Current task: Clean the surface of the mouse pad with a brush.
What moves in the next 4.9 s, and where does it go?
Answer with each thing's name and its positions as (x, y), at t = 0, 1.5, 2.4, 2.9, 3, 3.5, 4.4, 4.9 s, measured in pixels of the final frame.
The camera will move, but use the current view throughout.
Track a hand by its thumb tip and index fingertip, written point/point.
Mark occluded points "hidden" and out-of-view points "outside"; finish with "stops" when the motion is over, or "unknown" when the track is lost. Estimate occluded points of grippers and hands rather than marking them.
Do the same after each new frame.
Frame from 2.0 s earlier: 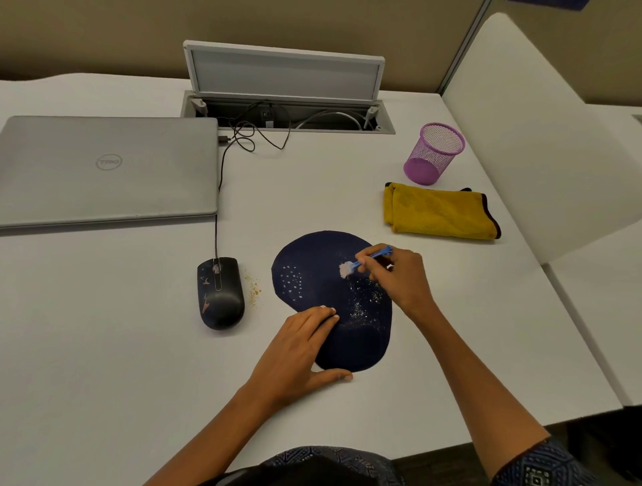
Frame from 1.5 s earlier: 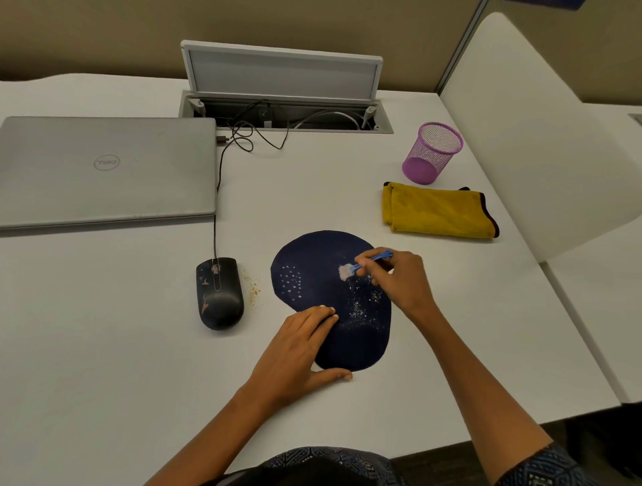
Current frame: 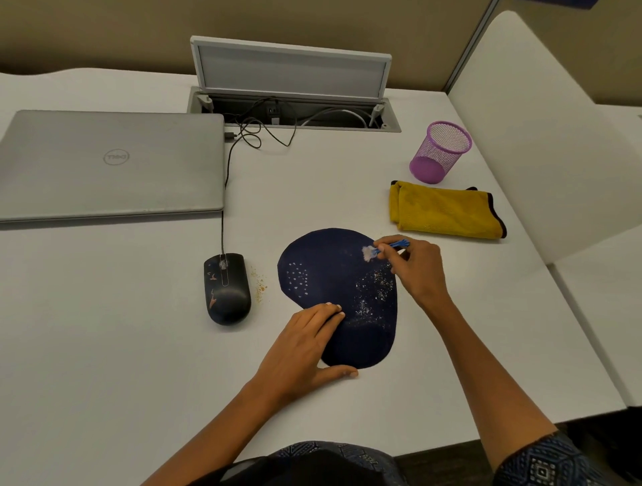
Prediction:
small blue brush with white bristles: (385, 248) (379, 245) (382, 239) (367, 240) (354, 250) (355, 251) (395, 231) (388, 232)
right hand: (382, 244)/(377, 242) (379, 239)/(376, 236) (381, 236)/(374, 233) (371, 236)/(362, 232) (358, 246)/(348, 243) (361, 243)/(349, 243) (401, 223)/(392, 229) (390, 223)/(383, 229)

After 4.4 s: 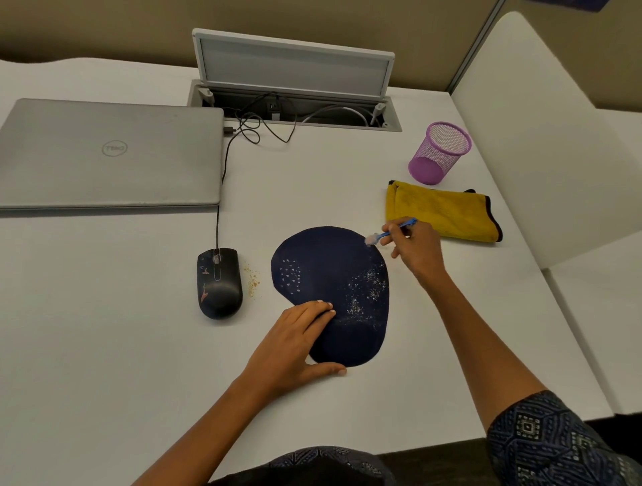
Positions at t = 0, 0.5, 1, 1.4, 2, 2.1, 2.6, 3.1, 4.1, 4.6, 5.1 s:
small blue brush with white bristles: (390, 231) (383, 232) (383, 237) (389, 231) (386, 232) (377, 238) (389, 232) (404, 241) (407, 239) (390, 240) (387, 242)
left hand: (348, 365)/(333, 310) (349, 366)/(334, 310) (360, 366)/(336, 312) (367, 359)/(340, 304) stops
right hand: (396, 223)/(387, 229) (385, 223)/(378, 229) (386, 230)/(378, 235) (388, 227)/(380, 230) (380, 233)/(374, 230) (374, 237)/(368, 236) (379, 226)/(376, 232) (398, 238)/(391, 237) (401, 232)/(397, 236) (391, 230)/(387, 232) (389, 235)/(383, 233)

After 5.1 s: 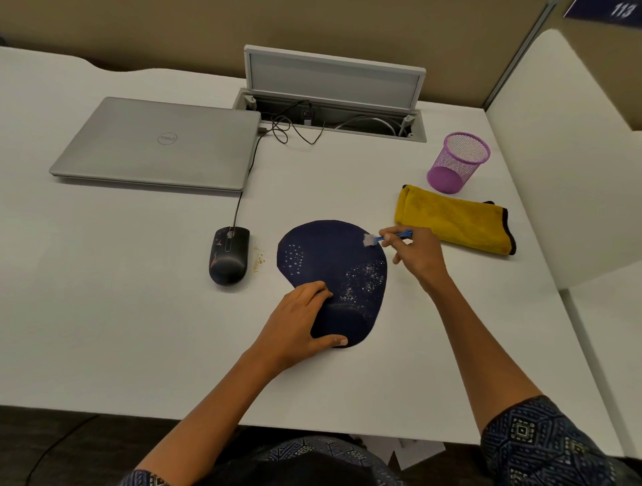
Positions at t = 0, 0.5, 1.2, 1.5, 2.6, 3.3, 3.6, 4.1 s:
small blue brush with white bristles: (387, 238) (410, 245) (386, 257) (401, 262) (365, 272) (371, 269) (376, 262) (376, 265)
right hand: (389, 231)/(385, 230) (403, 240)/(403, 239) (388, 253)/(382, 252) (403, 255)/(403, 256) (364, 268)/(357, 264) (376, 262)/(373, 261) (374, 256)/(369, 254) (371, 265)/(366, 261)

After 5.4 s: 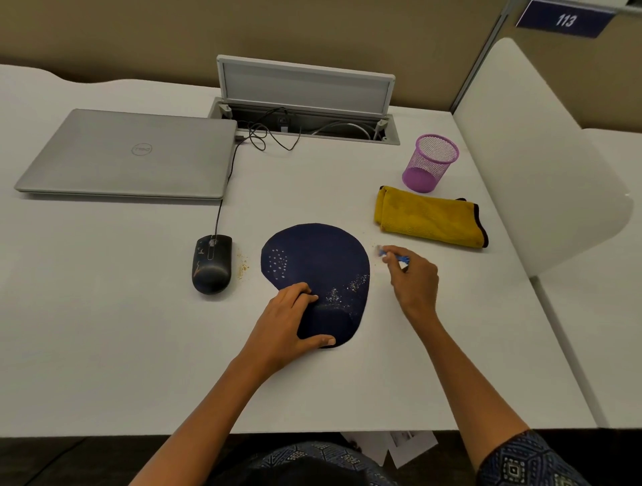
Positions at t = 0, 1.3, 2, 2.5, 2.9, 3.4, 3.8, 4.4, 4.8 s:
small blue brush with white bristles: (393, 256) (386, 245) (362, 233) (378, 230) (380, 249) (384, 267) (380, 266) (388, 275) (379, 276)
right hand: (391, 253)/(390, 248) (381, 242)/(377, 240) (361, 229)/(355, 227) (368, 228)/(362, 226) (380, 246)/(379, 247) (383, 259)/(379, 262) (379, 258)/(375, 260) (384, 267)/(382, 271) (376, 269)/(373, 273)

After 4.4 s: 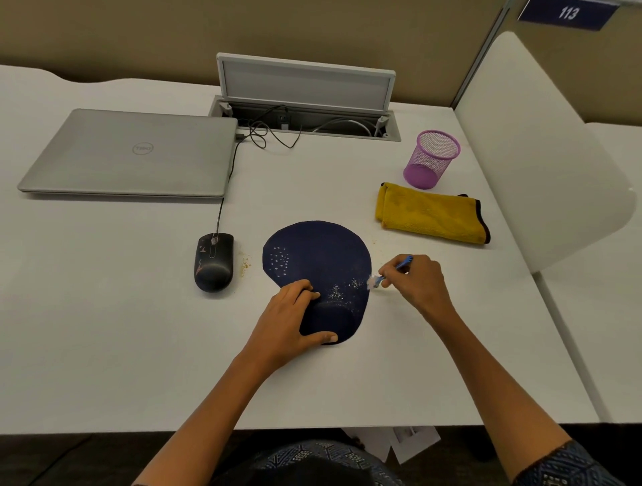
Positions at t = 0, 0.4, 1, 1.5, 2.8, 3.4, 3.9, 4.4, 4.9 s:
small blue brush with white bristles: (389, 272) (381, 273) (392, 275) (337, 279) (360, 274) (351, 269) (366, 270) stops
left hand: (337, 333)/(319, 291) (336, 334)/(320, 291) (337, 334)/(319, 291) (337, 335)/(312, 297) (338, 338)/(303, 269) stops
right hand: (385, 263)/(384, 268) (377, 266)/(375, 270) (385, 269)/(383, 275) (337, 272)/(331, 278) (356, 267)/(349, 275) (344, 257)/(344, 268) (357, 258)/(352, 255) (359, 263)/(354, 271) (360, 266)/(358, 270)

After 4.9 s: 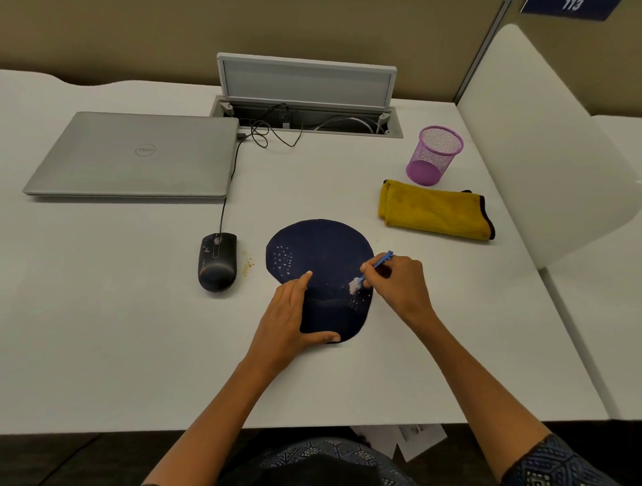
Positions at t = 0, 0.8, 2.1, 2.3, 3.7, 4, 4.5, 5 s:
small blue brush with white bristles: (371, 272) (336, 284) (349, 276) (342, 278) (374, 271) (392, 265) (383, 260) (377, 262)
left hand: (341, 334)/(310, 269) (341, 334)/(310, 269) (341, 334)/(313, 276) (341, 334)/(314, 285) (340, 331)/(320, 282) stops
right hand: (363, 263)/(361, 268) (333, 278)/(331, 276) (343, 273)/(338, 271) (339, 275)/(334, 272) (369, 268)/(367, 266) (383, 258)/(382, 259) (377, 254)/(377, 253) (375, 256)/(376, 256)

